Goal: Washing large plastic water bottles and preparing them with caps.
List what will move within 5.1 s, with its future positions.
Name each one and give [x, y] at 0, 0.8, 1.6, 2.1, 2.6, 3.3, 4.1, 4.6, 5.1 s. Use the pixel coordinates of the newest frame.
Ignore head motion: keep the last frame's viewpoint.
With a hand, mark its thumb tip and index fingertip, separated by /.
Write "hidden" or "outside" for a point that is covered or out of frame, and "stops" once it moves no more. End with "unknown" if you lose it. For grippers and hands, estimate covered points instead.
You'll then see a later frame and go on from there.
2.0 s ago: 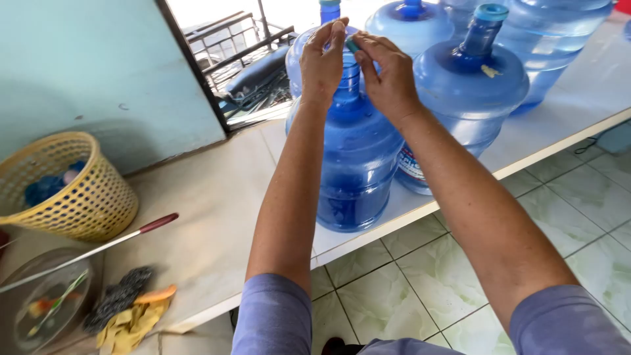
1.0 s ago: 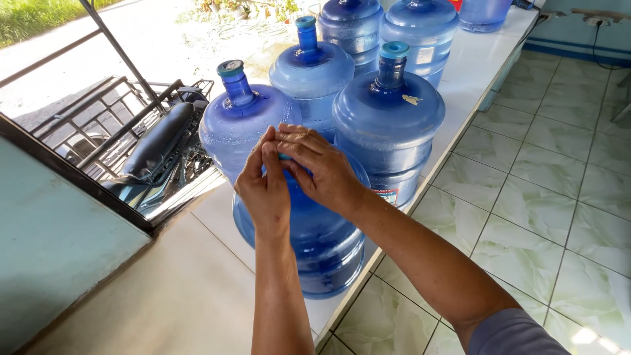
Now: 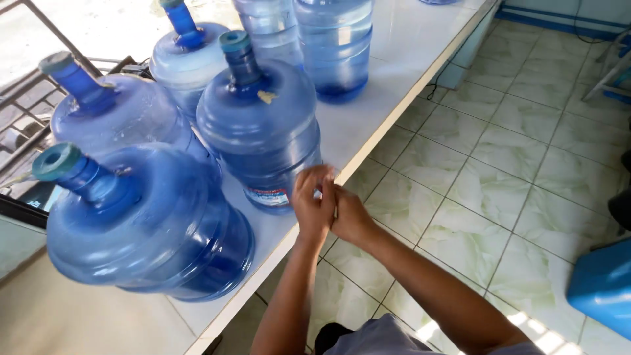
pale blue water bottle with torn sticker: [262, 133] [344, 105] [385, 39] [375, 3] outside outside stops
left hand: [328, 175]/[330, 169] [312, 139]/[293, 134] [368, 47]/[348, 48] [367, 1]/[348, 1] outside outside [375, 78]/[350, 91] [313, 100]/[290, 112] [218, 118]/[194, 139]
right hand: [322, 207]/[319, 193] [390, 93]/[389, 81] [422, 14]/[420, 10] outside outside outside [374, 79]/[344, 77] [322, 92]/[294, 85] [242, 70]/[226, 58]

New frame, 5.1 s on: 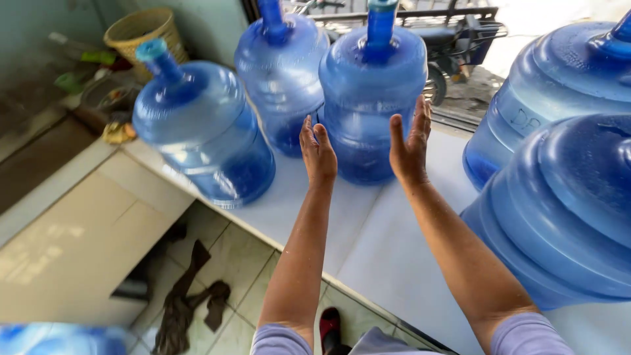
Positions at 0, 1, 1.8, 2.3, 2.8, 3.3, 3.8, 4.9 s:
blue water bottle with green cap: [371, 104] [412, 182] outside outside outside outside outside outside
left hand: [318, 122]/[308, 115] [339, 160]/[355, 147] [539, 342]/[561, 330] outside outside outside outside outside
right hand: [394, 118]/[421, 96] [479, 238]/[483, 211] outside outside outside outside outside outside

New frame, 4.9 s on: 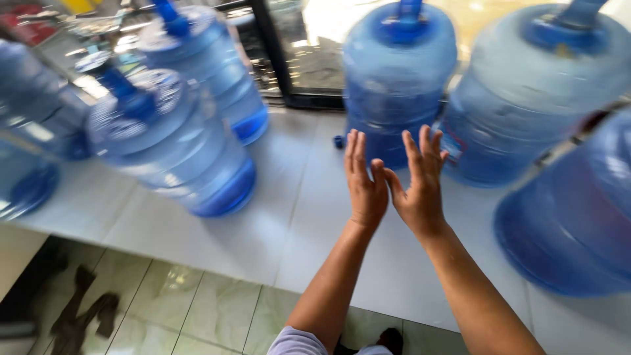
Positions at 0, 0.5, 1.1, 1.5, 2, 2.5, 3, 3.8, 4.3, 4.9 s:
teal bottle cap: outside outside outside outside outside outside outside [373, 197] [481, 91] [449, 82]
blue water bottle with teal cap: [22, 177] [22, 177] [22, 177] [22, 177] [22, 177] outside [107, 231] [336, 259] [417, 178] [394, 162]
left hand: [373, 158]/[358, 133] [169, 238]/[147, 213] [2, 230]/outside outside outside outside [70, 215]/[125, 196] [288, 207]/[320, 189] [366, 151]/[378, 134] [340, 152]/[345, 135]
right hand: [385, 171]/[406, 136] [195, 245]/[184, 211] [31, 230]/outside outside outside outside/[57, 142] [49, 302]/[153, 274] [355, 323]/[425, 328] [465, 214]/[519, 218] [405, 210]/[465, 214]

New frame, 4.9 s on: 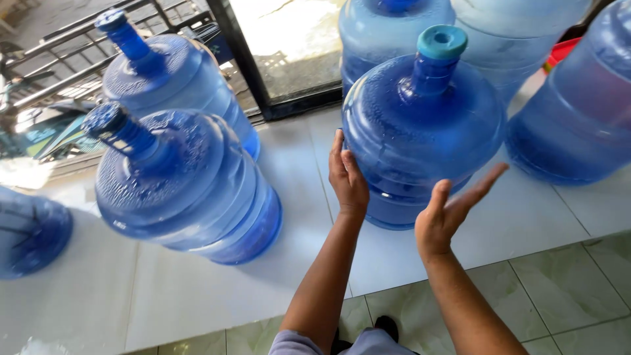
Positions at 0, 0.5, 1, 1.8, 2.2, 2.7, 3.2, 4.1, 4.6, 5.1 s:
purplish water bottle with white-labelled cap: [30, 235] [30, 235] [30, 235] [30, 235] outside [6, 246] outside outside [610, 321] [624, 193]
left hand: [346, 151]/[339, 132] [200, 311]/[186, 259] outside outside outside outside outside/[144, 287] [425, 285]/[458, 250] [501, 245]/[513, 207] [534, 193]/[511, 157]
right hand: [447, 183]/[500, 164] [262, 298]/[303, 240] outside outside outside outside/[49, 235] outside outside outside outside

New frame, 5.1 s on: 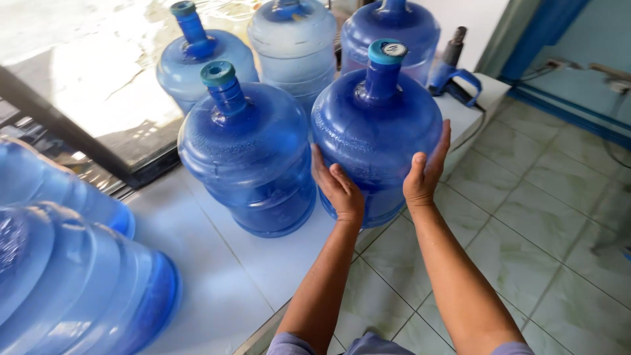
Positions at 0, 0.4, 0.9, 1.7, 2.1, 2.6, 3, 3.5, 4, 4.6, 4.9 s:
purplish water bottle with white-labelled cap: [376, 143] [336, 191] stops
light blue water bottle with sealed neck: [79, 281] [79, 281] [79, 281] [73, 295] outside outside outside outside outside outside outside
left hand: [334, 165]/[314, 148] [325, 211]/[296, 185] [134, 345]/[82, 327] outside outside outside outside outside outside outside outside
right hand: [420, 153]/[446, 123] [348, 224]/[378, 184] [161, 341]/[167, 266] [169, 247]/[147, 243] [137, 316]/[124, 296] outside outside outside outside outside outside

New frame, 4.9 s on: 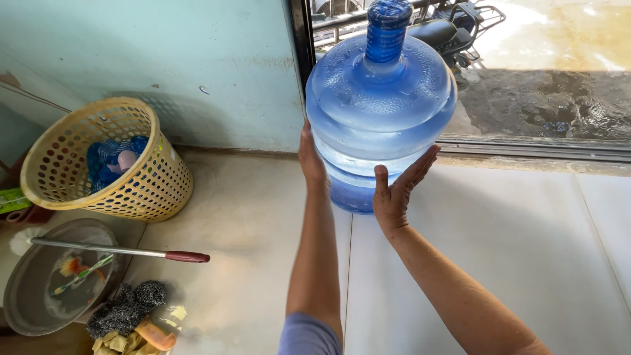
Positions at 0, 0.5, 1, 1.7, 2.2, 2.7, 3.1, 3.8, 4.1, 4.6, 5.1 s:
light blue water bottle with sealed neck: [378, 123] [365, 131] stops
sealed blue water bottle with handwriting: outside outside outside outside outside outside outside [559, 351] [466, 320] [375, 260] [336, 252]
left hand: [307, 128]/[317, 117] [453, 199]/[428, 169] outside outside [614, 108]/[614, 107] [597, 136]/[611, 133] [553, 188]/[583, 186] outside outside/[339, 326] [299, 330]/[273, 277] [255, 282]/[252, 232]
right hand: [379, 168]/[436, 149] [478, 200]/[518, 177] outside outside outside outside outside outside outside/[553, 292] [432, 324]/[473, 262] [344, 320]/[422, 273]

